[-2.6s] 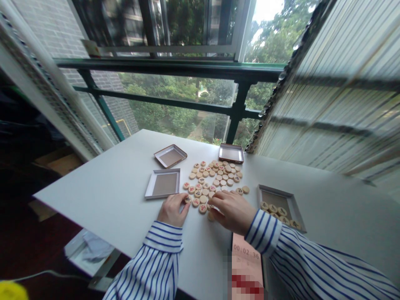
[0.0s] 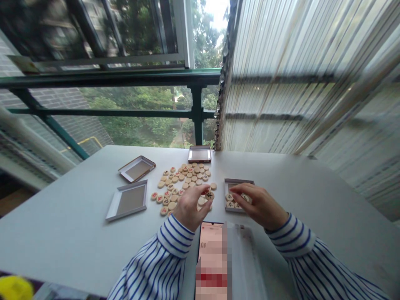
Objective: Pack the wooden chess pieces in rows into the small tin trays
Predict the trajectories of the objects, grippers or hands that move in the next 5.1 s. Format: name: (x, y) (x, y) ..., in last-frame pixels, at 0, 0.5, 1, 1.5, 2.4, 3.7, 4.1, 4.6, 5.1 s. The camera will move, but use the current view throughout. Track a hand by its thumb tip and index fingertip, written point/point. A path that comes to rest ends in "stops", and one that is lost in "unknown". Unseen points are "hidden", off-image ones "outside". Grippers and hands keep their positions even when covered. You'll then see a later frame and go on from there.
round wooden chess piece with black character: (209, 195) (221, 189) (228, 185) (234, 191) (237, 192) (245, 189) (252, 188) (254, 192) (253, 198)
left hand: (209, 200)/(210, 188) (221, 194)/(222, 181) (228, 191)/(230, 179) (233, 196)/(233, 183) (235, 197)/(235, 191) (224, 194)/(226, 188) (225, 198)/(227, 190) stops
right hand: (235, 196)/(229, 192) (245, 191)/(239, 189) (247, 192)/(242, 189) (245, 194)/(240, 191) (241, 198)/(237, 189) (248, 196)/(246, 188) (255, 194)/(253, 187) (256, 195)/(254, 191) (255, 198)/(253, 193)

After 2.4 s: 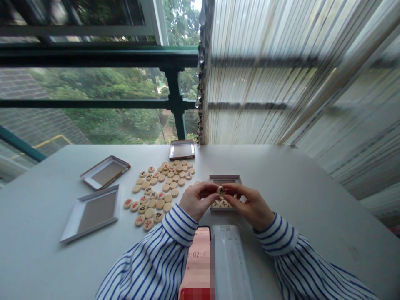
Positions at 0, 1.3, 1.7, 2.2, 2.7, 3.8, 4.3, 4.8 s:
round wooden chess piece with black character: (221, 191) (230, 186) (238, 184) (240, 187) (239, 194) stops
left hand: (220, 196)/(219, 189) (208, 192)/(211, 186) (210, 197)/(212, 188) stops
right hand: (226, 197)/(221, 187) (233, 193)/(231, 185) (241, 190)/(239, 183) (242, 191)/(240, 186) (241, 194)/(239, 188) stops

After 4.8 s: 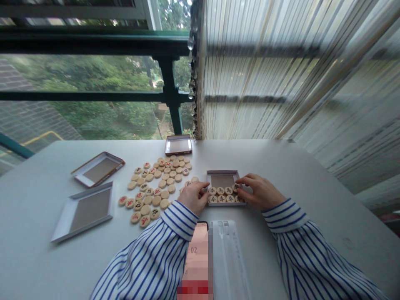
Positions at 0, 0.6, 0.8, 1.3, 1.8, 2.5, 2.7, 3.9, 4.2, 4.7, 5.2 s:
right hand: (239, 189)/(236, 183) (240, 188)/(233, 185) (240, 189)/(234, 185) (240, 190)/(234, 187) (241, 190)/(234, 187) (240, 190)/(234, 187) (239, 188)/(234, 182) (233, 191)/(229, 187) (233, 190)/(228, 187) (233, 190)/(228, 187) (240, 187)/(234, 183)

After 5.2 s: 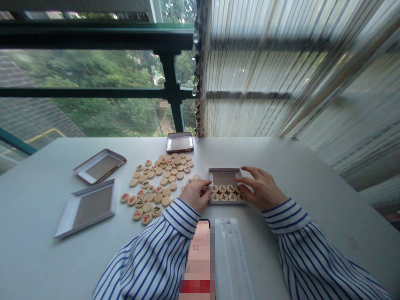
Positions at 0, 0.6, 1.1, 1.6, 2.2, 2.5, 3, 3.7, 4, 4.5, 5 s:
right hand: (242, 185)/(236, 181) (243, 186)/(238, 185) (245, 187)/(242, 186) (246, 195)/(244, 194) (245, 195)/(243, 195) (246, 195)/(241, 195) (245, 195)/(243, 196) (239, 195)/(235, 194) (239, 195)/(235, 196) (240, 196)/(236, 197) (236, 197)/(230, 194)

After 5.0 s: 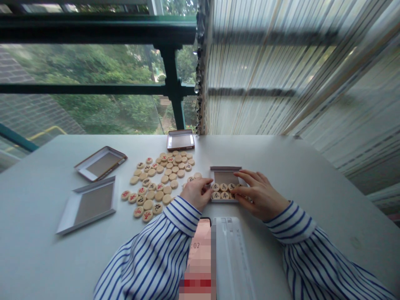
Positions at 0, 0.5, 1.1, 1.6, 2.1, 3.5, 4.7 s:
left hand: (211, 190)/(213, 181) (211, 190)/(213, 181) (211, 190)/(214, 181) (211, 190)/(214, 181) (211, 190)/(213, 181) (211, 190)/(214, 181) (156, 166)/(154, 161)
right hand: (238, 196)/(231, 193) (237, 197)/(231, 194) (235, 197)/(227, 193) (235, 197)/(227, 193) (236, 197)/(229, 194) (248, 185)/(244, 179) (245, 180)/(242, 177)

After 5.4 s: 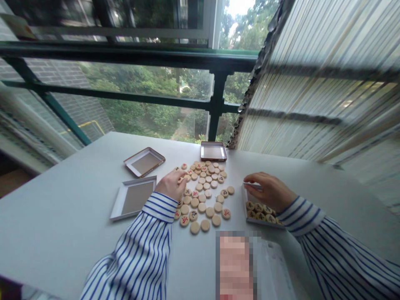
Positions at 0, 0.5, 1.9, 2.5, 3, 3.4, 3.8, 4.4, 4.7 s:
round wooden chess piece: (223, 174) (215, 170) (196, 174) (188, 179) (189, 181) (189, 182) (188, 179) (186, 178) (184, 178)
left hand: (186, 179)/(188, 174) (190, 180)/(192, 174) (198, 179)/(197, 172) (193, 183)/(191, 180) (194, 184)/(191, 181) (194, 185)/(191, 183) (192, 182)/(190, 178) (188, 176)/(187, 174) (186, 175)/(185, 174)
right hand: (247, 185)/(244, 183) (213, 173)/(213, 170) (197, 172)/(198, 175) (206, 170)/(205, 172) (204, 169)/(204, 166) (199, 169)/(200, 166) (199, 169)/(200, 167) (198, 167)/(199, 169) (198, 168)/(200, 171)

